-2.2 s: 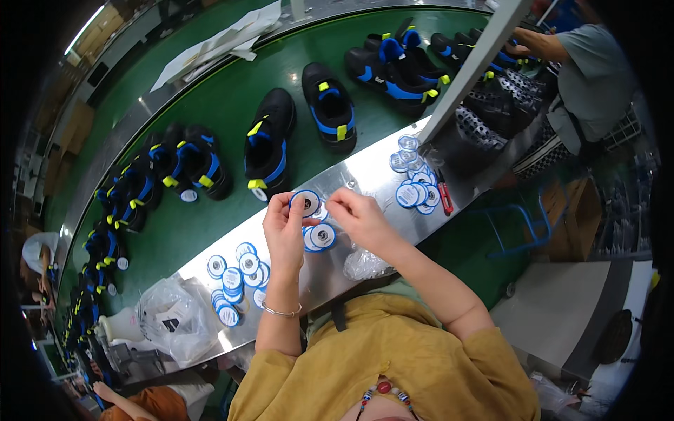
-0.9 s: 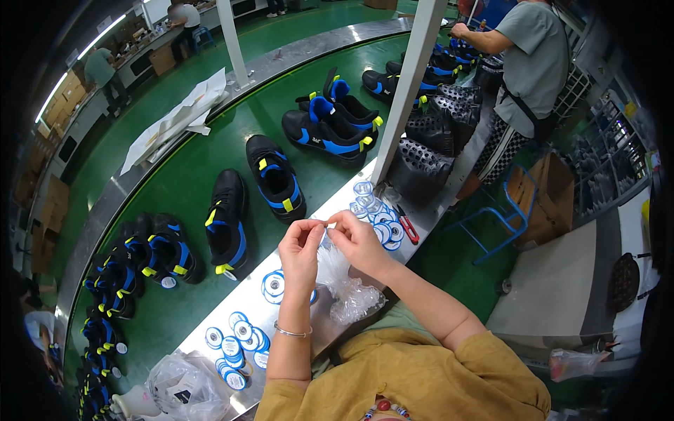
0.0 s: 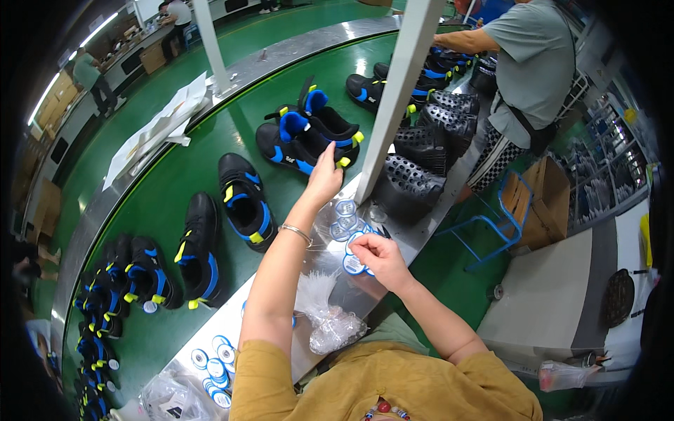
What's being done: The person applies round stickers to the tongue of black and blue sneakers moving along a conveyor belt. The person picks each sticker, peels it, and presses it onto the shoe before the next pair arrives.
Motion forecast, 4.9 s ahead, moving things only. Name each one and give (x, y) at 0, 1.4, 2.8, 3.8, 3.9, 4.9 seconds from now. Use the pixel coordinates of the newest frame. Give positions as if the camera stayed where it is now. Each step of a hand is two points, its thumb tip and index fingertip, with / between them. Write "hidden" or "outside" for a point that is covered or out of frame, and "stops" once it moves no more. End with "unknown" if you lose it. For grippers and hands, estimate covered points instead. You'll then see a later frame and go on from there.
black and blue sneaker: (297, 149) (282, 178) (270, 181) stops
round blue and white tag: (356, 246) (310, 221) (296, 220) stops
left hand: (338, 169)/(332, 143) (298, 210)/(298, 213) (293, 211)/(291, 196) (269, 192)/(261, 181) (257, 178)/(244, 167) (249, 178)/(258, 167)
right hand: (353, 248)/(350, 249) (320, 211)/(318, 203) (294, 203)/(292, 191) (293, 197)/(289, 185) (291, 183)/(291, 172) (279, 177)/(271, 167)

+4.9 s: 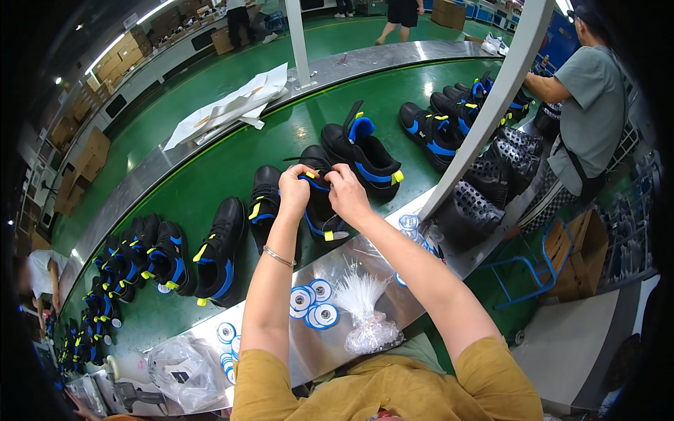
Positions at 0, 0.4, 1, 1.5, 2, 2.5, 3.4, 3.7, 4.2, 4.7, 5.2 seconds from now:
black and blue sneaker: (321, 196) (325, 196) (327, 188) (330, 188) (335, 184) (332, 187) (309, 182) (320, 175) stops
black and blue sneaker: (364, 159) (364, 159) (364, 159) (364, 159) (364, 159) (364, 159) (352, 158) (350, 172) (343, 177) (348, 176) (353, 179)
left hand: (303, 183)/(314, 174) (318, 184)/(308, 165) (308, 193)/(305, 184) (321, 210)/(310, 181) (330, 215)/(323, 182) (332, 217)/(320, 184) (291, 196)/(281, 186) (321, 160)/(312, 150) (326, 169)/(319, 153) (335, 173)/(329, 152) (337, 176)/(338, 154)
right hand: (334, 188)/(328, 177) (321, 181)/(317, 170) (334, 192)/(319, 186) (347, 204)/(333, 195) (353, 181)/(347, 174) (351, 196)/(334, 181) (364, 184)/(364, 179) (357, 174)/(363, 177) (360, 167)/(351, 154) (355, 169)/(352, 146) (359, 165)/(349, 165)

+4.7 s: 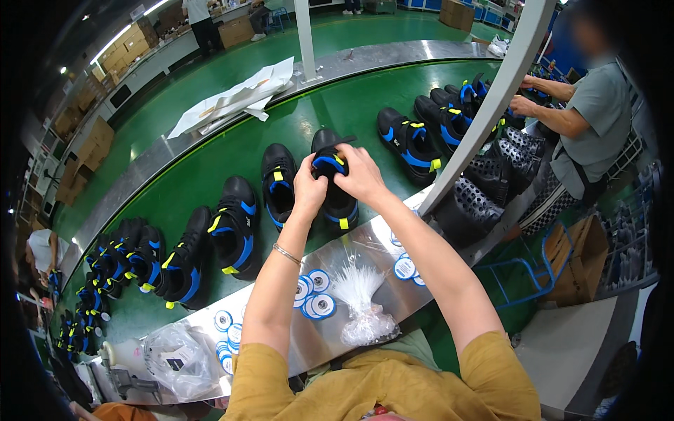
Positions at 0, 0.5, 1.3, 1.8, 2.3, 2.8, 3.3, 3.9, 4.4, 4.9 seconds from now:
black and blue sneaker: (335, 180) (339, 183) (332, 185) (332, 181) (323, 179) (315, 181) stops
left hand: (322, 176)/(316, 154) (322, 180)/(322, 157) (318, 188)/(312, 178) (321, 181)/(320, 171) (297, 204)/(299, 191) (285, 206)/(289, 192) (301, 186)/(291, 182) (367, 280)/(365, 266) (394, 289)/(391, 274) (389, 289)/(389, 273)
right hand: (341, 173)/(338, 149) (346, 169)/(335, 168) (329, 187)/(322, 179) (355, 160)/(361, 154) (346, 175)/(341, 173) (330, 199)/(328, 196) (368, 208)/(369, 211) (370, 245)/(372, 249) (380, 210)/(372, 211) (399, 192)/(388, 187)

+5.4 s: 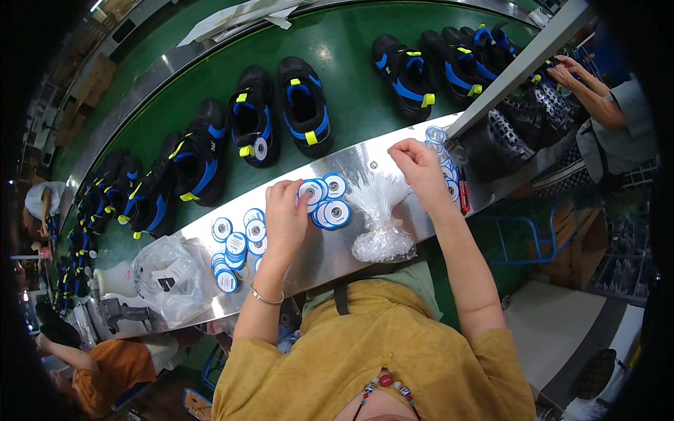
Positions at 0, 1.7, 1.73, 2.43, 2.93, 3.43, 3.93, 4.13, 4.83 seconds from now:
black and blue sneaker: (403, 76) (403, 76) (403, 76) (403, 76) (403, 76) (405, 68) (421, 68) (434, 62) (450, 61)
round blue and white tag: (310, 193) (347, 143) (348, 143) (365, 158) (390, 150) (397, 134) (403, 120) (417, 111) (415, 119)
left hand: (308, 197)/(301, 183) (342, 143)/(339, 143) (342, 144)/(339, 143) (358, 146)/(359, 146) (393, 131)/(392, 131) (395, 105)/(394, 105) (387, 107)/(385, 108) (397, 96)/(397, 98) (407, 105)/(407, 106)
right hand: (392, 151)/(388, 154) (367, 147)/(372, 152) (368, 147)/(373, 152) (375, 151)/(377, 152) (399, 143)/(397, 140) (427, 119)/(423, 114) (416, 114)/(414, 109) (423, 103)/(422, 98) (417, 101)/(415, 98)

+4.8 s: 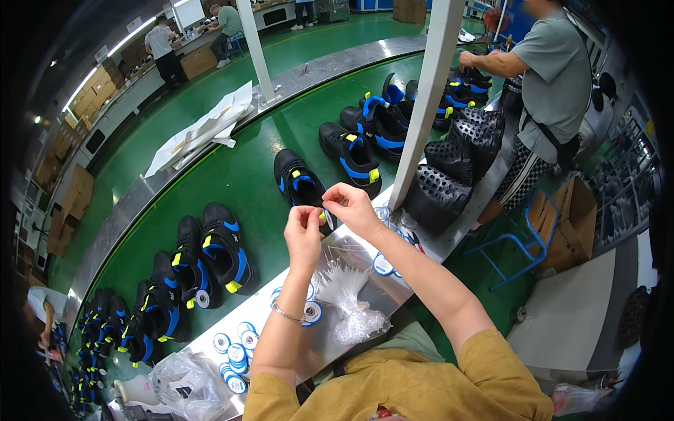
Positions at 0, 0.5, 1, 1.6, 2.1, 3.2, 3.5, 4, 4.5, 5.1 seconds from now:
round blue and white tag: (330, 219) (331, 221) (331, 224) (331, 225) (329, 228) (311, 241) (305, 244) stops
left hand: (317, 210)/(318, 210) (318, 216)/(317, 202) (324, 216)/(320, 199) (327, 216)/(323, 198) (326, 218)/(322, 200) (310, 247)/(307, 245) (366, 289)/(361, 280) (385, 293)/(380, 277) (374, 290)/(371, 274) (311, 282)/(299, 270)
right hand: (326, 202)/(324, 199) (323, 208)/(322, 203) (326, 210)/(326, 203) (330, 212)/(329, 206) (329, 218)/(331, 217) (364, 273)/(367, 268) (369, 259)/(373, 254) (360, 257)/(362, 256) (378, 208)/(373, 203) (369, 223)/(365, 222)

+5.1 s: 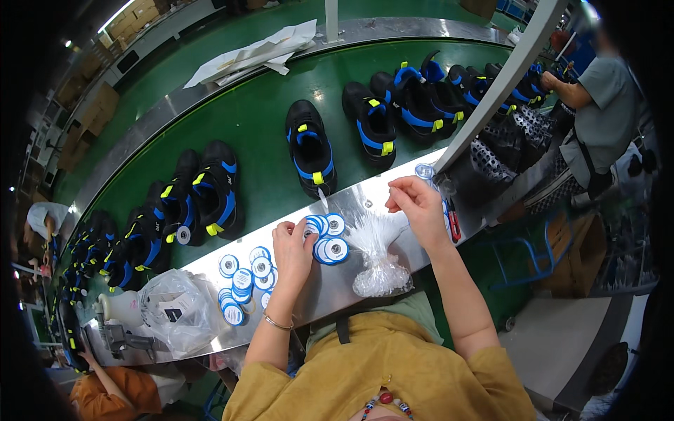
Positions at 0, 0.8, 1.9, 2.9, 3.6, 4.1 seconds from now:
round blue and white tag: (306, 232) (299, 227) (331, 193) (368, 181) (385, 193) (401, 179)
left hand: (313, 236)/(303, 221) (299, 223)/(298, 220) (319, 195)/(311, 192) (337, 191)/(331, 190) (355, 197)/(352, 192) (370, 173)/(365, 163)
right hand: (392, 191)/(388, 188) (386, 191)/(381, 189) (360, 199)/(361, 197) (360, 193)/(363, 197) (368, 198)/(369, 195) (385, 191)/(384, 193)

